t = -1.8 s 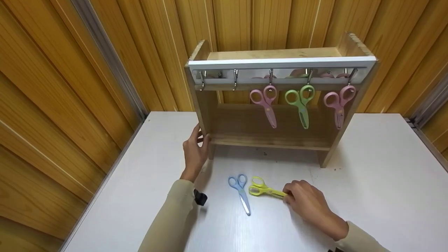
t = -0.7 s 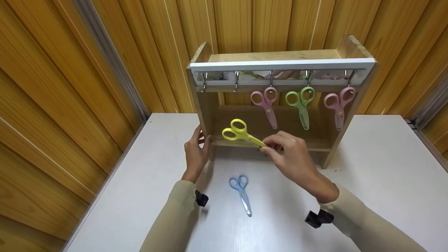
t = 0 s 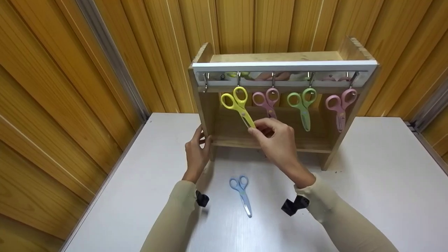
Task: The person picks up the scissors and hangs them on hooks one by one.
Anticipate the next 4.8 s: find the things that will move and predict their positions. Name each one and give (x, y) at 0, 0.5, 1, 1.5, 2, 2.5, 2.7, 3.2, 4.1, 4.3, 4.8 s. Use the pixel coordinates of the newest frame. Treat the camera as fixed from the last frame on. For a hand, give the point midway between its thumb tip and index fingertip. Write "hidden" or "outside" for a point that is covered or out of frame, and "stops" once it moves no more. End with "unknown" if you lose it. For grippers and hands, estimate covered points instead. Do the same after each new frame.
right hand: (254, 131) (251, 131) (251, 132) (250, 130) (249, 130) (251, 133) (248, 146) (243, 178) (244, 200) (248, 200) (261, 201)

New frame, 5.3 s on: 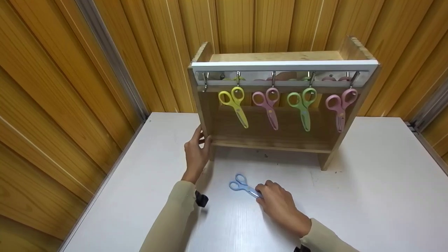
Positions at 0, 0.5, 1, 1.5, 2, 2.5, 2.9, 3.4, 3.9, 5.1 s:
light blue scissors: (247, 188) (247, 188) (246, 189) (242, 170) (227, 144) (216, 122) (210, 112) (210, 110) (208, 109) (207, 107)
right hand: (261, 200) (262, 202) (262, 201) (260, 183) (245, 159) (232, 140) (224, 130) (223, 127) stops

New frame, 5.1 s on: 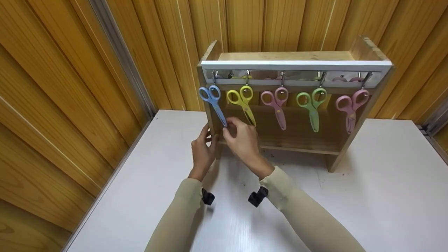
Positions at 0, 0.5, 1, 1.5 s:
left hand: (218, 130) (218, 130) (218, 133) (217, 149)
right hand: (228, 128) (230, 129) (236, 139) (258, 161)

